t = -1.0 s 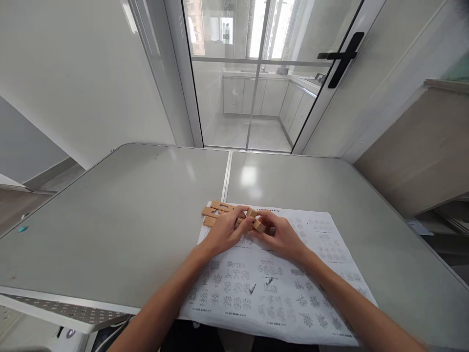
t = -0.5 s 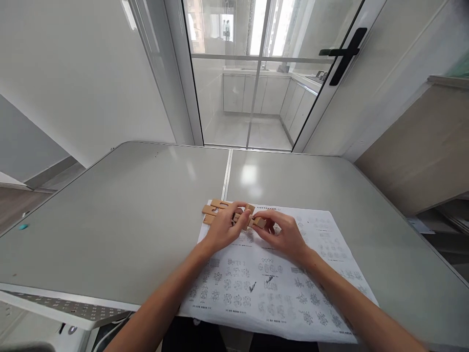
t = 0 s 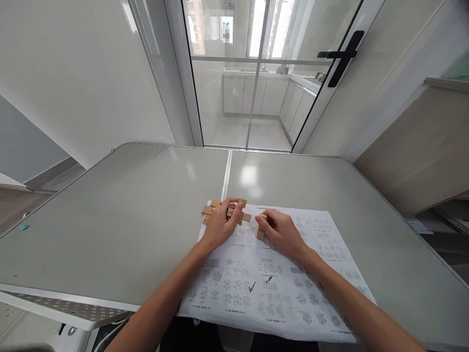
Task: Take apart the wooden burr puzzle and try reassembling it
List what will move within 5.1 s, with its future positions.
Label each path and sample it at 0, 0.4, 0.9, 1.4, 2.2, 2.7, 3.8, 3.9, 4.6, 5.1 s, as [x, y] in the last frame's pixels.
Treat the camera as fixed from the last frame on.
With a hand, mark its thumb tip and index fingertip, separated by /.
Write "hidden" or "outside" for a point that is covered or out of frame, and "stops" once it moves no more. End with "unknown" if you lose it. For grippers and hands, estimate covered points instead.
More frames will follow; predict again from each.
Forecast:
wooden burr puzzle pieces: [237, 212] [240, 214] [241, 215] [243, 216] [244, 216] [251, 222] [248, 226] [248, 227] [246, 230] [246, 231]
small notched wooden block: [262, 228] [261, 224] [263, 223] [264, 223] [265, 225] [269, 219] stops
left hand: [242, 204]/[243, 204] [246, 210]/[245, 208] [248, 211]/[245, 209] [249, 214]/[246, 210] [249, 213]/[247, 211] [250, 217]/[252, 217] [246, 218]/[251, 213] [246, 217]/[250, 211] [243, 211]/[247, 206] [243, 210]/[246, 204]
right hand: [257, 217]/[265, 228] [259, 215]/[260, 217] [261, 213]/[261, 215] [263, 212]/[260, 214] [263, 211]/[262, 213] [258, 221]/[255, 215] [250, 232]/[261, 232] [249, 235]/[259, 233] [247, 236]/[250, 241] [246, 239]/[247, 245]

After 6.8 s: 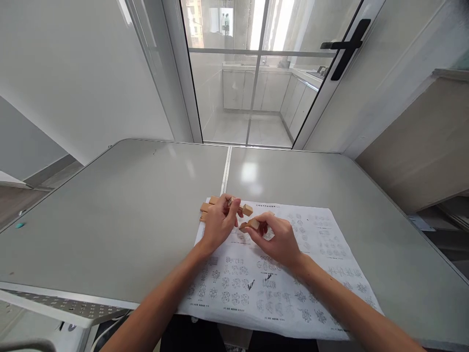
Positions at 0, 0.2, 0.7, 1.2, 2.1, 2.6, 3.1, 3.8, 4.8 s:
wooden burr puzzle pieces: [247, 219] [248, 218] [248, 218] [250, 219] [249, 228] [248, 231] [248, 234] [246, 239] [282, 226]
left hand: [240, 198]/[238, 208] [240, 198]/[238, 207] [242, 200]/[240, 209] [243, 201]/[240, 209] [250, 213]/[246, 223] [252, 216]/[247, 223] [251, 216]/[247, 220] [242, 206]/[243, 212] [240, 207]/[240, 213]
right hand: [249, 227]/[255, 230] [250, 225]/[256, 228] [249, 224]/[256, 227] [249, 224]/[256, 228] [253, 216]/[255, 223] [252, 216]/[252, 222] [252, 218]/[249, 221] [236, 260]/[234, 222] [273, 235]/[276, 216]

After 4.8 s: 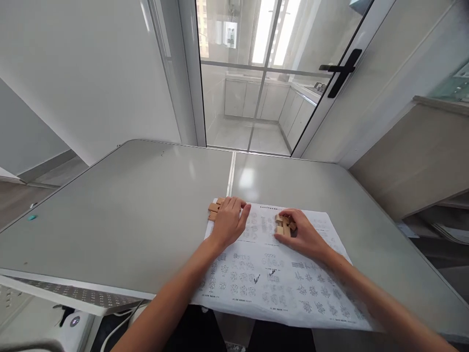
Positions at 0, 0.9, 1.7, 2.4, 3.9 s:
wooden burr puzzle pieces: [284, 226] [313, 226] [253, 223] [244, 221] [244, 221]
left hand: [248, 206]/[247, 212] [254, 218]/[251, 221] [242, 205]/[240, 204] [226, 197]/[227, 195] [218, 243]/[212, 227]
right hand: [277, 233]/[279, 216] [302, 232]/[307, 219] [242, 232]/[248, 216] [271, 255]/[273, 225] [301, 257]/[294, 237]

